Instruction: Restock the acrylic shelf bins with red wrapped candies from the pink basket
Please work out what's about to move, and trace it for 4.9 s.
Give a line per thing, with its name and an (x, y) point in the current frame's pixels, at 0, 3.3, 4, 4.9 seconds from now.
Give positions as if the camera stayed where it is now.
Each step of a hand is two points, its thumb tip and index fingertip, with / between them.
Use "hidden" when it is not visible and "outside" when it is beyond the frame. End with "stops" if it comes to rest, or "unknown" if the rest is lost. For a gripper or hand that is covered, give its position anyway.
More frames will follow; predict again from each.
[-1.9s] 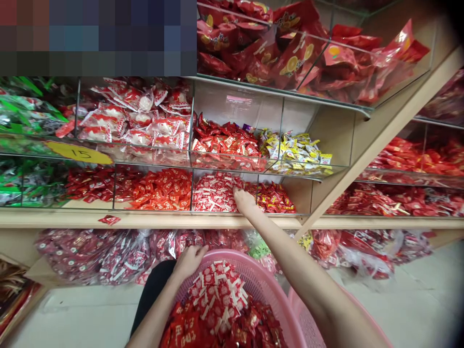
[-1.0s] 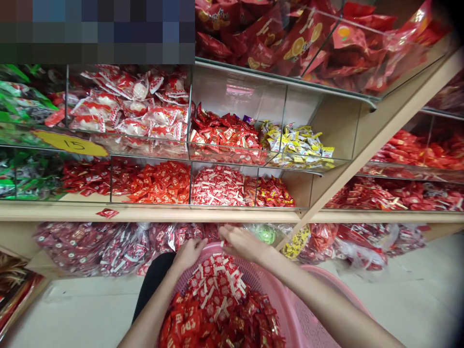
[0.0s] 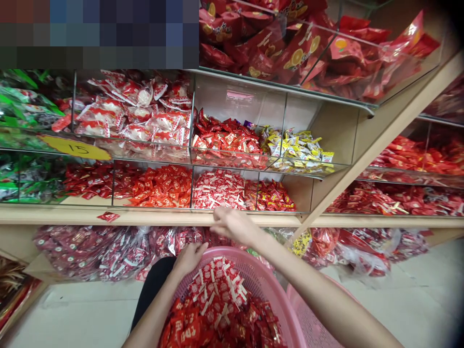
red and white wrapped candy: hidden (221, 195) (235, 194) (227, 265)
right hand: (214, 229)/(217, 222) (222, 204)/(220, 198) (236, 199)/(231, 195) (240, 268)/(227, 268)

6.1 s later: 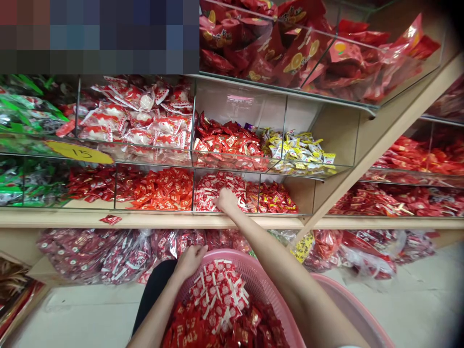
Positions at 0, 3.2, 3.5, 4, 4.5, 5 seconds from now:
red and white wrapped candy: hidden (218, 234) (223, 258) hidden hidden hidden

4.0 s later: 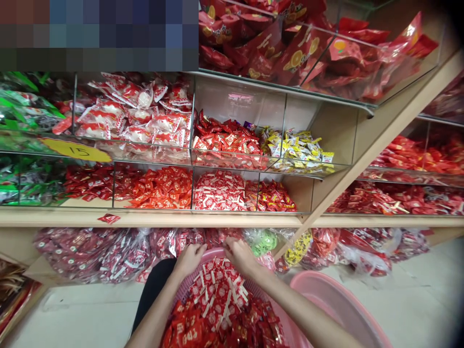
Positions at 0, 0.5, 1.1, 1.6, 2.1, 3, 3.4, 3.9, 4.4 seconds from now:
red and white wrapped candy: hidden hidden (210, 195) (219, 196) (198, 278) hidden hidden hidden hidden
red and white wrapped candy: hidden hidden hidden hidden hidden hidden hidden (201, 196) (206, 244)
right hand: (230, 251)/(226, 252) (213, 201)/(214, 197) (211, 205)/(209, 198) (219, 205)/(219, 199) (203, 282)/(198, 274) (195, 245)/(195, 243) (199, 194)/(206, 189) (199, 196)/(204, 191) (207, 251)/(212, 249)

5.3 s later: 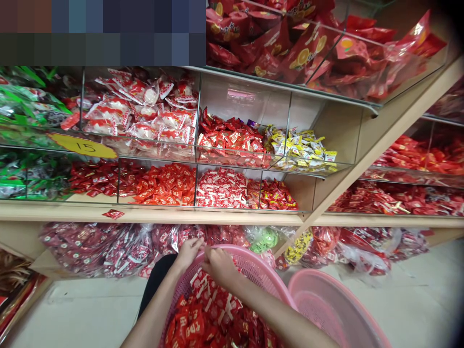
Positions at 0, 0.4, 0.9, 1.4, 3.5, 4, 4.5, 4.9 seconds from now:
red and white wrapped candy: hidden hidden (207, 193) (224, 194) hidden hidden hidden hidden
red and white wrapped candy: hidden hidden hidden hidden hidden (219, 196) (225, 253) (227, 264)
right hand: (207, 261)/(205, 260) (209, 195)/(211, 193) (206, 199)/(206, 195) (215, 196)/(222, 195) unknown

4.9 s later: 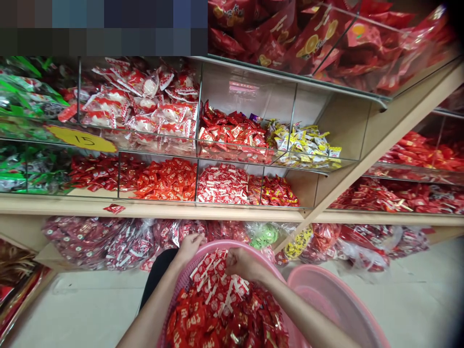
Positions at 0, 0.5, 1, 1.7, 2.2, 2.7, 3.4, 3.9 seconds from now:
pink perforated basket: (233, 307) (232, 308) (233, 303) (231, 300) (232, 308) (232, 309) (233, 303) (232, 295)
red and white wrapped candy: hidden hidden hidden (210, 177) (212, 232) (227, 261) hidden hidden
right hand: (227, 273)/(229, 267) (225, 262)/(230, 259) (220, 186)/(226, 188) (210, 179)/(216, 172) (215, 237)/(219, 231) (229, 268)/(229, 261) (226, 215)/(227, 214) (210, 196)/(203, 189)

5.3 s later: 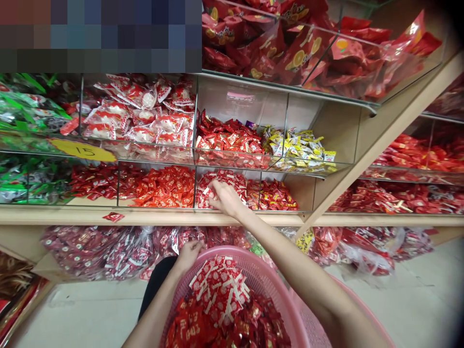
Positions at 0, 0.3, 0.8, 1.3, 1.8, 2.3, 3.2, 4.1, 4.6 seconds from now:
red and white wrapped candy: (210, 192) (236, 244) (248, 277) (245, 273) (245, 274) hidden hidden hidden hidden
red and white wrapped candy: hidden hidden hidden hidden hidden hidden (227, 201) (249, 279) (245, 275)
right hand: (212, 200)/(210, 191) (238, 252)/(234, 244) (255, 284)/(251, 267) (253, 279)/(246, 260) (250, 281)/(246, 264) (249, 258)/(246, 257) (218, 207)/(227, 206) (255, 283)/(250, 276) (254, 280)/(246, 270)

